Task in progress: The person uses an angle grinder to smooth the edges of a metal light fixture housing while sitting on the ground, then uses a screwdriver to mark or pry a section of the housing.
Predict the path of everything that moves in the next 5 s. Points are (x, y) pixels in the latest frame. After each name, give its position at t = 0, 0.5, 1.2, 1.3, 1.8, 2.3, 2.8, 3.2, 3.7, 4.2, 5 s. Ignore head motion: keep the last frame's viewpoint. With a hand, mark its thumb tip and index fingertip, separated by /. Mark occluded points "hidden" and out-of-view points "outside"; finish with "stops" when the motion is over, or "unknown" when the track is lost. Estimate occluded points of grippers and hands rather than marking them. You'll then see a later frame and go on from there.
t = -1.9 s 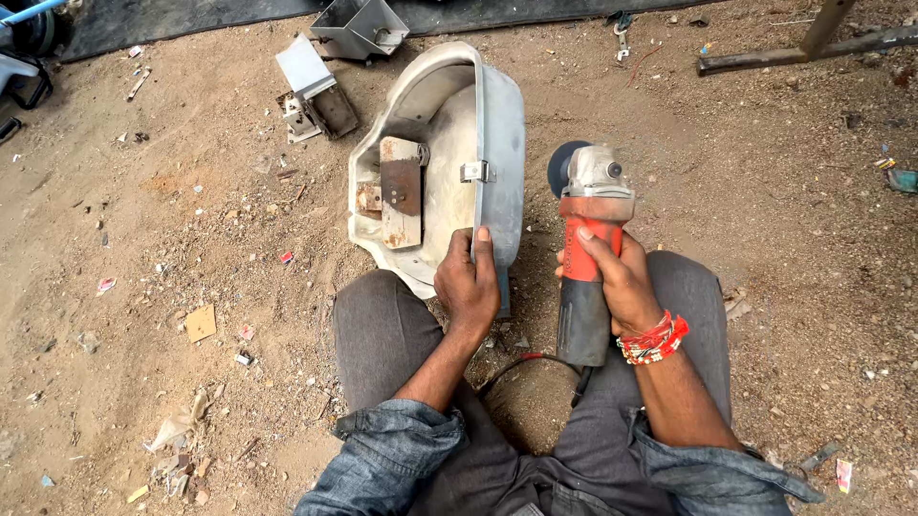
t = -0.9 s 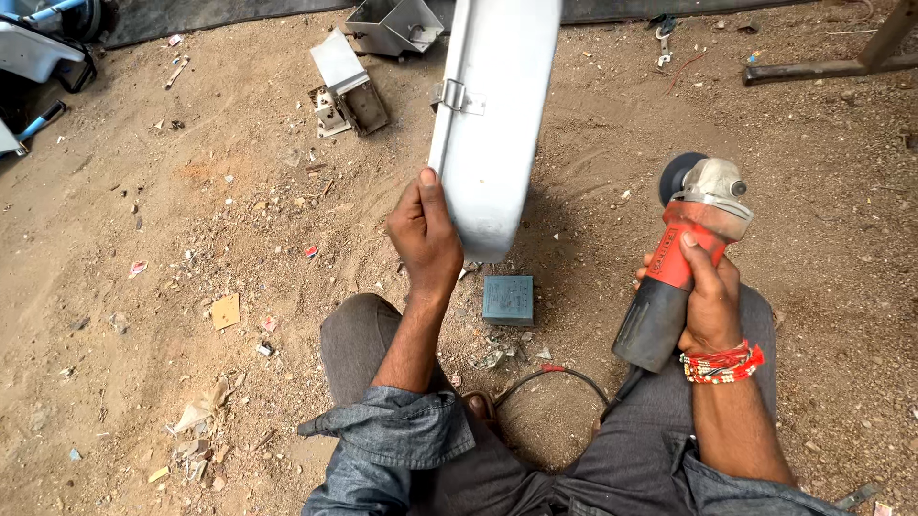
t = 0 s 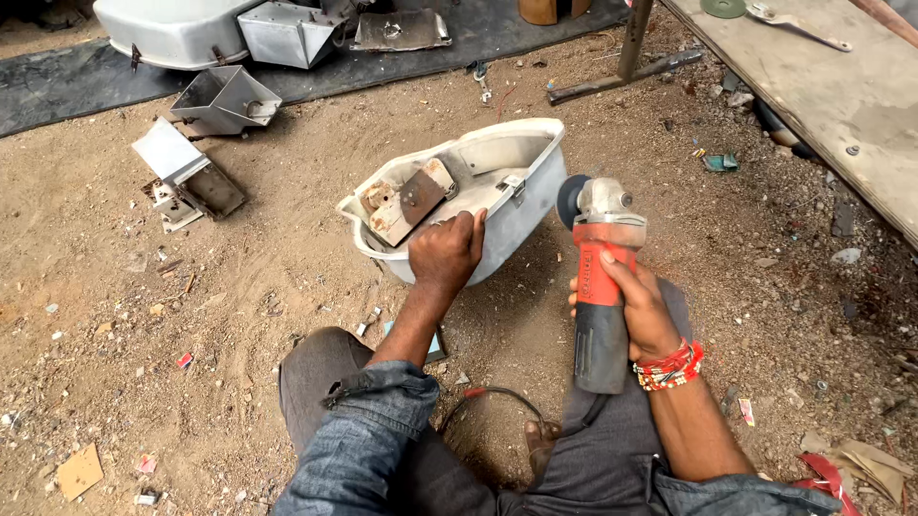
red and black angle grinder: (602, 280) (560, 274) (562, 269) (563, 264) stops
left hand: (482, 214)/(464, 237) (494, 219)/(483, 241) (492, 216)/(483, 240) stops
right hand: (609, 254)/(586, 252) (562, 246)/(545, 248) (568, 239)/(547, 244) (568, 236)/(546, 245) (570, 232)/(546, 242) (571, 229)/(547, 241) (573, 229)/(552, 239) (564, 232)/(543, 239) stops

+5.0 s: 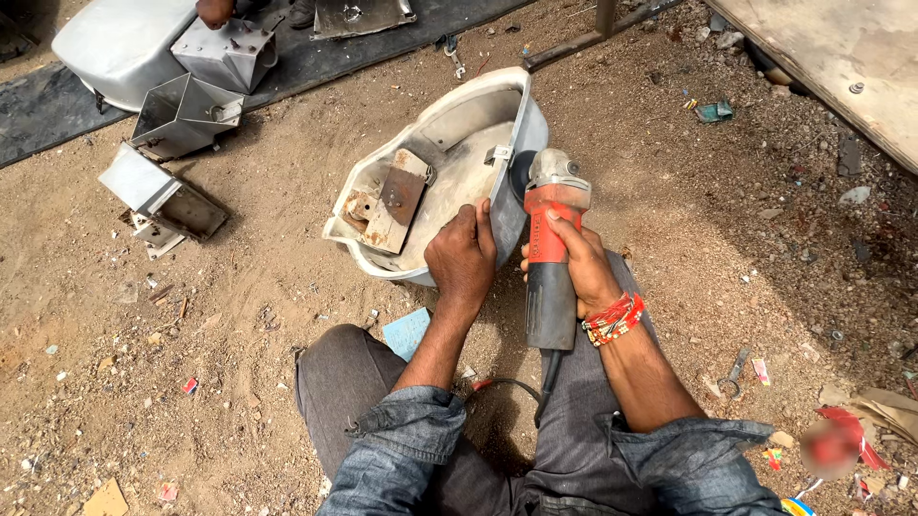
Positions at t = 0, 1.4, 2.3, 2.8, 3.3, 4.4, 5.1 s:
grey metal light fixture housing: (442, 176) (448, 187) (442, 181) (445, 182) (444, 179) (347, 262) (350, 284)
red and black angle grinder: (554, 245) (554, 246) (550, 240) (553, 242) (554, 242) (622, 236) (607, 247)
left hand: (484, 206)/(477, 231) (487, 210)/(479, 232) (485, 210)/(478, 232) (485, 209)/(477, 231) (484, 207)/(477, 232) (296, 312)/(255, 311) (349, 323)/(327, 329)
right hand: (555, 214)/(535, 225) (552, 209)/(533, 219) (545, 211)/(531, 224) (546, 212)/(531, 223) (546, 213)/(534, 224) (652, 223)/(613, 238) (633, 235)/(597, 251)

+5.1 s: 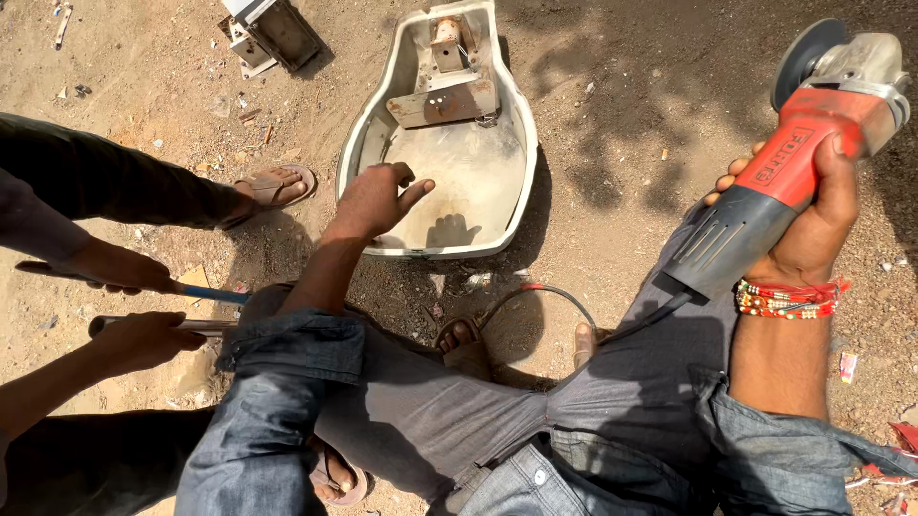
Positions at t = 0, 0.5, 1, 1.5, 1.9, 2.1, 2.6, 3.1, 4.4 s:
grey metal light fixture housing: (442, 143) (440, 131) (500, 107) (505, 99) (509, 100) (501, 90) (494, 81) (496, 86) (501, 90)
red and black angle grinder: (786, 165) (766, 164) (733, 173) (665, 182) (616, 151) (600, 157) (584, 154) (583, 158) (594, 152)
left hand: (432, 186)/(408, 186) (527, 186)/(511, 191) (431, 151)/(423, 153) (470, 126)/(445, 140) (485, 120)/(467, 137) (481, 113)/(464, 133) (493, 111)/(476, 133) (495, 110)/(480, 131) (502, 106)/(492, 125)
right hand: (840, 155)/(767, 167) (813, 141)/(749, 154) (776, 142)/(721, 145) (674, 150)/(647, 151) (611, 110)/(594, 129) (594, 111)/(581, 127) (575, 117)/(564, 136) (575, 119)/(563, 140) (586, 110)/(574, 129)

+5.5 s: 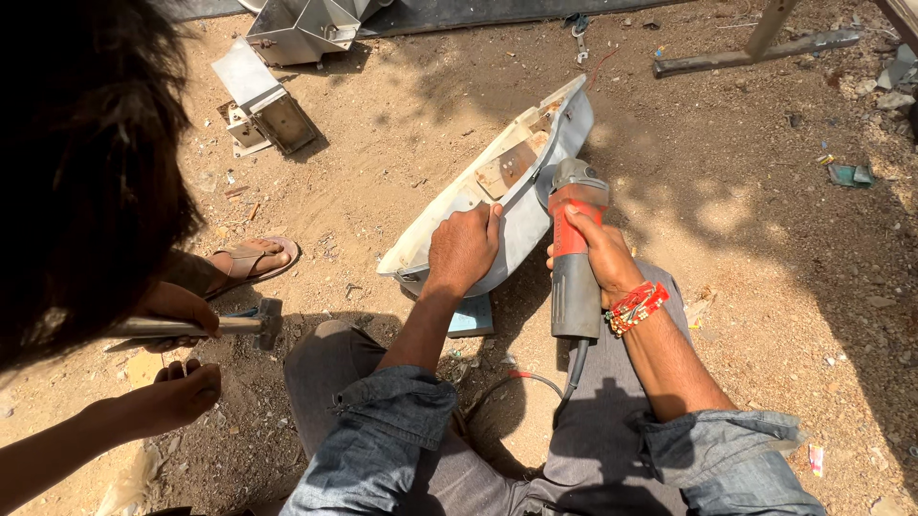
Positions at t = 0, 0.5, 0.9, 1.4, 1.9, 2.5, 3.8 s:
grey metal light fixture housing: (496, 192) (495, 191) (494, 189) (494, 189) (495, 187) (494, 189) (443, 244)
red and black angle grinder: (577, 247) (579, 242) (577, 240) (575, 247) (575, 245) (575, 243) (625, 249)
left hand: (498, 208)/(489, 222) (496, 208)/(490, 223) (499, 209)/(491, 226) (495, 206)/(487, 221) (495, 205)/(485, 221) (499, 210)/(490, 228) (346, 228)/(329, 234)
right hand: (573, 210)/(558, 227) (571, 207)/(558, 224) (567, 204)/(556, 221) (568, 213)/(556, 230) (566, 211)/(555, 232) (562, 212)/(556, 233) (641, 217)/(608, 234)

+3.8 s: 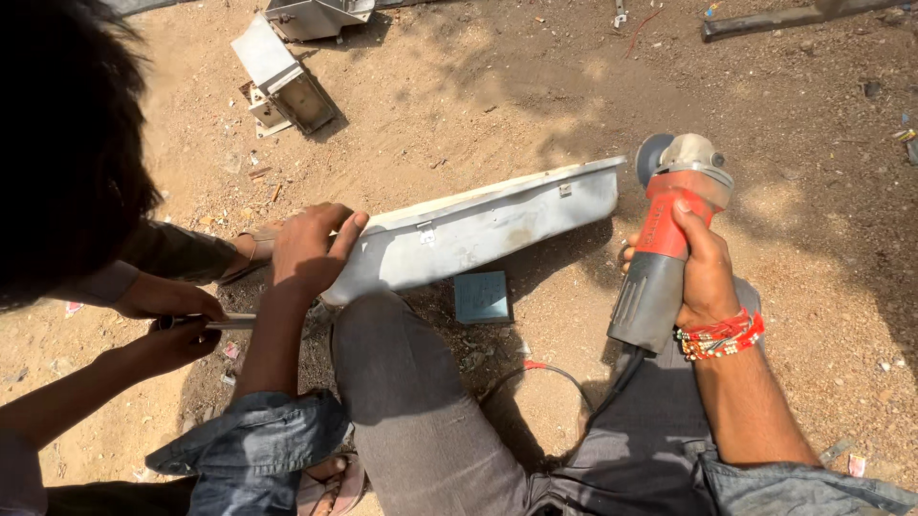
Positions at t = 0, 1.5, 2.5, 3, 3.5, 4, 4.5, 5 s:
grey metal light fixture housing: (470, 232) (474, 231) (461, 227) (469, 224) (484, 203) (501, 209) (490, 211) (467, 173)
red and black angle grinder: (667, 239) (655, 249) (605, 253) (605, 247) (719, 248) (725, 264) (709, 260) (716, 279)
left hand: (373, 217)/(358, 222) (423, 202)/(389, 194) (391, 225)/(360, 237) (400, 216)/(366, 225) (412, 286)/(410, 269) (364, 190)/(342, 197) (368, 176)/(354, 190) (343, 105)/(331, 117)
right hand: (687, 204)/(649, 222) (639, 228)/(633, 228) (588, 229)/(586, 233) (595, 216)/(590, 222) (737, 227)/(705, 225) (731, 246)/(707, 248) (706, 248)/(691, 240) (710, 263)/(699, 254)

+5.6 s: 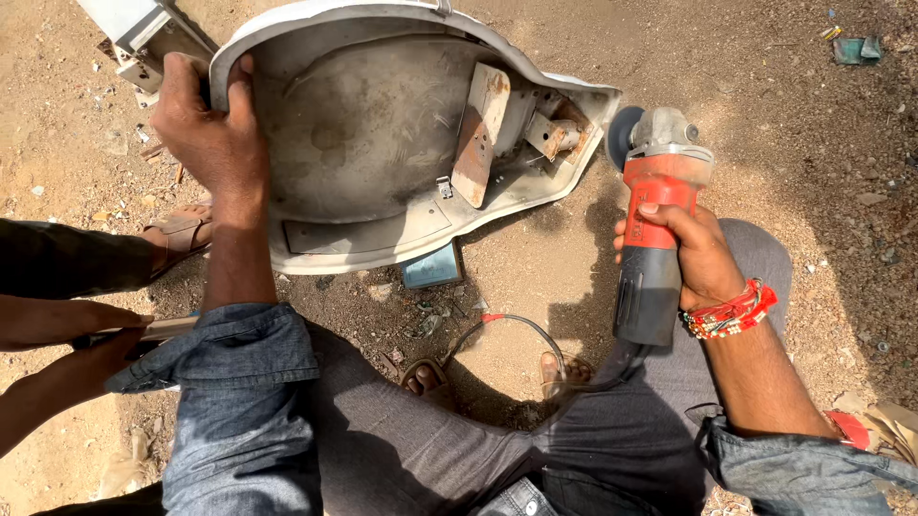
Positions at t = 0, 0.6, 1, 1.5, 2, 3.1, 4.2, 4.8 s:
grey metal light fixture housing: (402, 136) (405, 145) (422, 133) (420, 133) (362, 184) (348, 213) stops
red and black angle grinder: (657, 222) (653, 215) (657, 203) (650, 194) (651, 201) (515, 201) (517, 192) (518, 191)
left hand: (238, 66)/(220, 94) (395, 223)/(365, 185) (369, 231)/(369, 226) (375, 237)/(370, 233) (296, 165)/(276, 190) (308, 191)/(269, 215) (293, 187)/(277, 220) (292, 193)/(274, 226)
right hand: (652, 208)/(637, 192) (644, 195)/(631, 186) (650, 181)/(635, 179) (641, 168)/(625, 173) (649, 178)/(624, 193) (493, 171)/(494, 179) stops

